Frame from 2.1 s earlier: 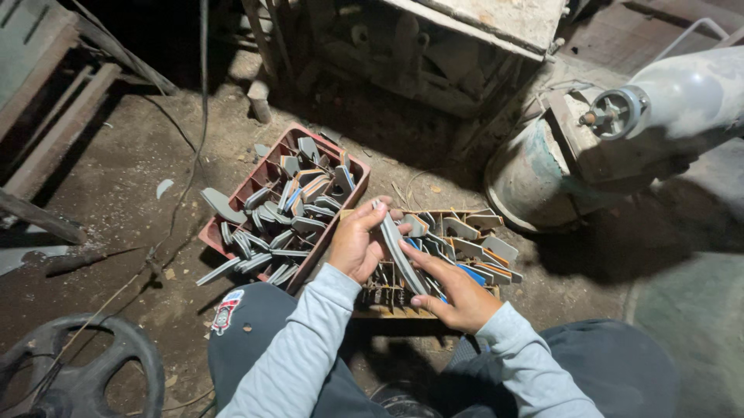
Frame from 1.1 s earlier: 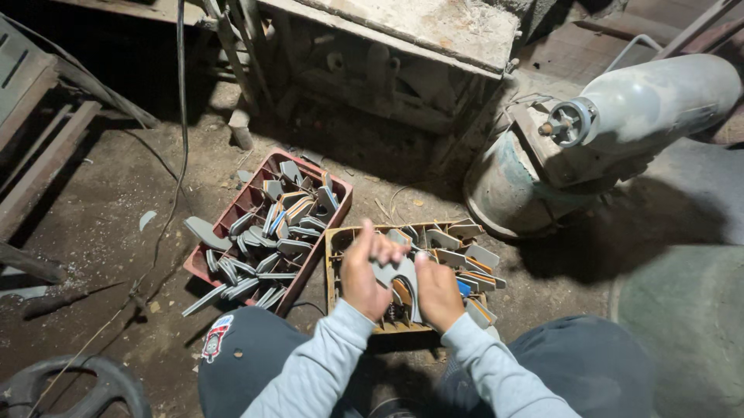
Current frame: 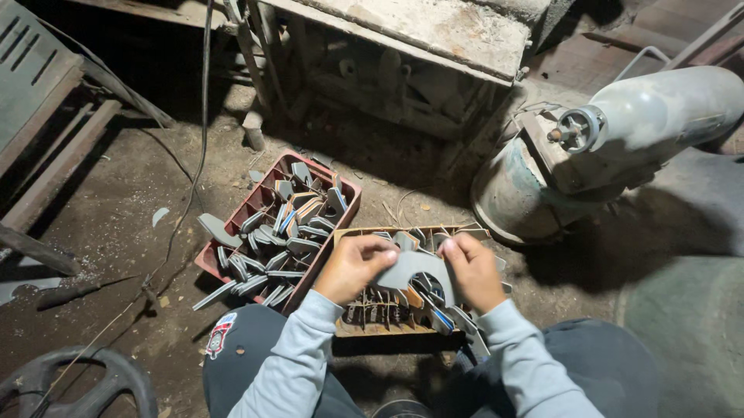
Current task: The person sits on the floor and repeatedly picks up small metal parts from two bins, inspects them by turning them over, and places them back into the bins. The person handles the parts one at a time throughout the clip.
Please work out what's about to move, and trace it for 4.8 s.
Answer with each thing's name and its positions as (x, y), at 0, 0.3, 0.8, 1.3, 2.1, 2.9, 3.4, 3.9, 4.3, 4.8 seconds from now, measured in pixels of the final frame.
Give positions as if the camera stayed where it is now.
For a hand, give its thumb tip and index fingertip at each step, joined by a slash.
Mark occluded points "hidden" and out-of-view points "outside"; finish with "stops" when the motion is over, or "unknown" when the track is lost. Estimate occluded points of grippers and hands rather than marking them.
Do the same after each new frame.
stack of curved grey plates: (414, 266) (419, 250) (172, 255) (204, 258) (215, 259) stops
stack of curved grey and orange plates: hidden (406, 295) (406, 295) (406, 295) (404, 292) (407, 327) (393, 248) (417, 239) (410, 238) (407, 235)
left hand: (394, 251)/(397, 247) (398, 262)/(402, 250) (166, 267)/(159, 261) (216, 259)/(196, 245) (394, 278)/(390, 262) (442, 291)/(457, 266) (374, 220)/(381, 213) (369, 216)/(377, 211) (366, 214)/(384, 214) (361, 212)/(373, 217)
right hand: (444, 246)/(440, 254) (447, 256)/(441, 248) (422, 273)/(414, 267) (409, 277)/(406, 274) (414, 298)/(415, 292) (447, 292)/(431, 275) (410, 265)/(409, 254) (443, 238)/(442, 231) (433, 245)/(435, 236) (443, 242)/(437, 238)

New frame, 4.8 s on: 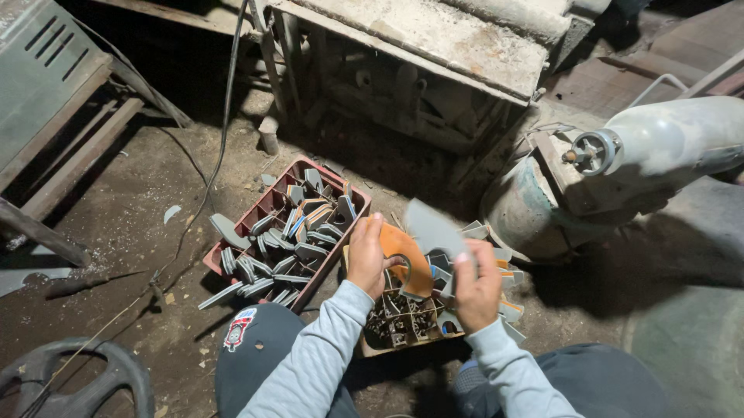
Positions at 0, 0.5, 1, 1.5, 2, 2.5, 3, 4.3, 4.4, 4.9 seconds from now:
stack of curved grey and orange plates: (416, 246) (404, 250) (406, 252) (403, 258) (403, 263) (406, 252) (419, 276) (256, 194) (251, 194) (279, 201)
left hand: (376, 221)/(387, 226) (394, 224)/(394, 218) (392, 228)/(393, 214) (395, 229)/(404, 217) (388, 226)/(396, 217) (398, 232)/(398, 223) (374, 220)/(406, 224) (233, 194)/(225, 205) (237, 195)/(228, 200) (286, 203)/(284, 198)
right hand: (457, 255)/(451, 250) (420, 272)/(419, 246) (424, 288)/(414, 253) (416, 300)/(412, 259) (416, 320)/(411, 266) (411, 278)/(421, 266) (431, 277)/(423, 281) (414, 283)/(417, 289) (409, 287)/(414, 289) (408, 278)/(420, 268)

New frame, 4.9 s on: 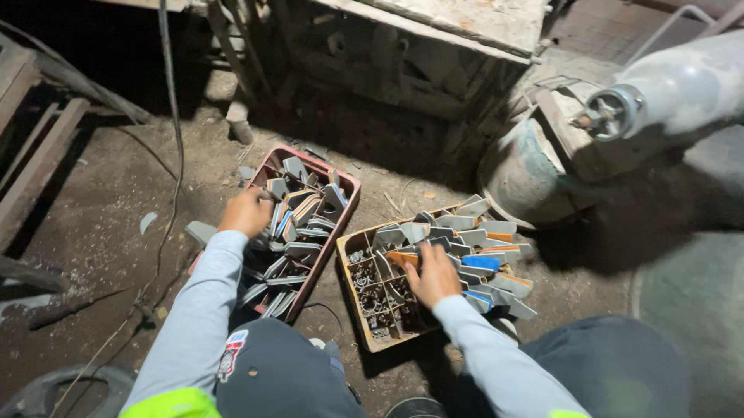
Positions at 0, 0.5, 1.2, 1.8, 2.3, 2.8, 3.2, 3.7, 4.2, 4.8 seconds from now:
stack of curved grey and worn orange plates: (402, 259) (396, 261) (415, 251) (434, 269) (441, 259) (435, 250) (431, 252) (428, 256) (408, 256) (405, 272)
left hand: (270, 202)/(267, 196) (378, 259)/(380, 260) (395, 259)/(395, 255) (420, 233)/(408, 208) (395, 217)/(406, 223) (368, 210)/(393, 220) (385, 214)/(400, 225) (402, 217)/(399, 220) (381, 218)/(388, 204) (375, 219)/(388, 215)
right hand: (409, 266)/(420, 254) (398, 269)/(408, 265) (416, 255)/(421, 250) (459, 218)/(460, 196) (449, 268)/(432, 249) (459, 250)/(451, 242) (438, 258)/(449, 224) (423, 272)/(422, 247) (428, 285)/(415, 249) (422, 318)/(407, 259)

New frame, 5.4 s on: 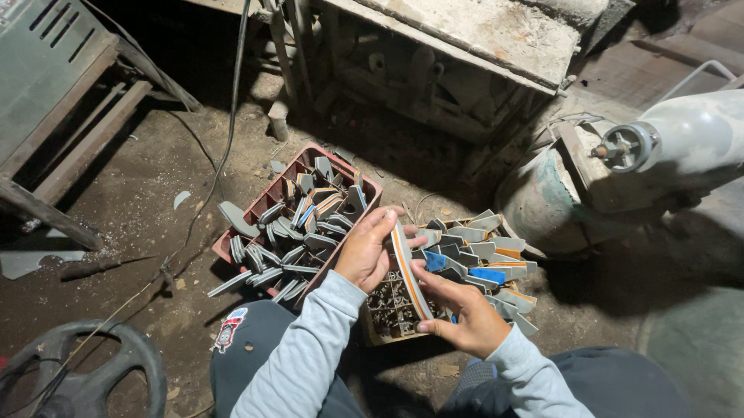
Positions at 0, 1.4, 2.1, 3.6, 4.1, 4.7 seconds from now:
stack of curved grey and worn orange plates: (406, 265) (410, 257) (424, 288) (383, 266) (257, 216) hidden
left hand: (389, 212)/(404, 213) (399, 227)/(404, 224) (381, 206)/(390, 256) (350, 256)/(355, 248) (255, 218)/(249, 210) (326, 210)/(324, 198)
right hand: (419, 331)/(414, 265) (414, 286)/(426, 277) (445, 264)/(431, 279) (451, 249)/(442, 249) (420, 270)/(422, 273) (486, 306)/(494, 302)

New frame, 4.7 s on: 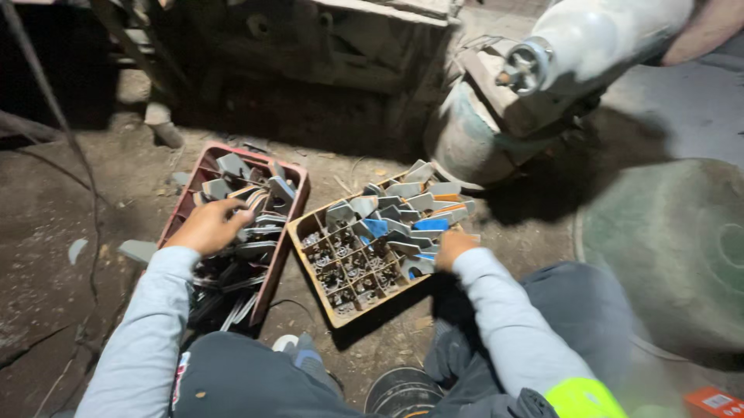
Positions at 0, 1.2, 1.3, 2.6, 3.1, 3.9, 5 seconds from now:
stack of curved grey and blue plates: (435, 255) (366, 229) (377, 226) (379, 230) (372, 237) (363, 251) (368, 252)
left hand: (248, 215)/(242, 203) (347, 213)/(348, 203) (347, 215)/(348, 202) (331, 211)/(345, 202) (347, 210)/(346, 199) (327, 206)/(341, 193) (355, 218)/(360, 206)
right hand: (438, 254)/(444, 247) (391, 251)/(387, 237) (401, 240)/(396, 226) (396, 231)/(407, 212) (379, 254)/(387, 225) (391, 298)/(369, 240) (381, 279)/(371, 242)

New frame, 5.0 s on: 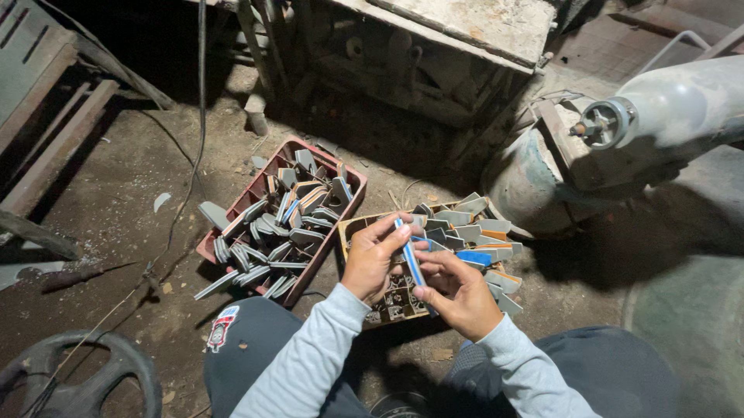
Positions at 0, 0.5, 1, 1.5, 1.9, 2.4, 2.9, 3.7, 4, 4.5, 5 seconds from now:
stack of curved grey and blue plates: (412, 260) (420, 249) (419, 290) (411, 294) (273, 197) (262, 231) (272, 229) stops
stack of curved grey plates: hidden hidden hidden hidden hidden (455, 273) (448, 269) (473, 281) (434, 284) (429, 247) (430, 241)
left hand: (404, 228)/(411, 219) (423, 230)/(422, 219) (381, 219)/(394, 259) (405, 230)/(402, 253) (267, 212)/(260, 208) (255, 249)/(252, 230) (367, 233)/(369, 210) (455, 283)/(455, 236) (433, 241)/(439, 226) (403, 220)/(409, 223) (378, 212)/(403, 217)
right hand: (415, 292)/(414, 255) (424, 261)/(431, 257) (436, 263)/(416, 282) (421, 276)/(418, 276) (444, 245)/(439, 259) (492, 235)/(495, 242) (447, 275)/(452, 265) (483, 278)/(476, 261) (453, 258)/(482, 232) (442, 264)/(448, 254) (453, 251)/(460, 242)

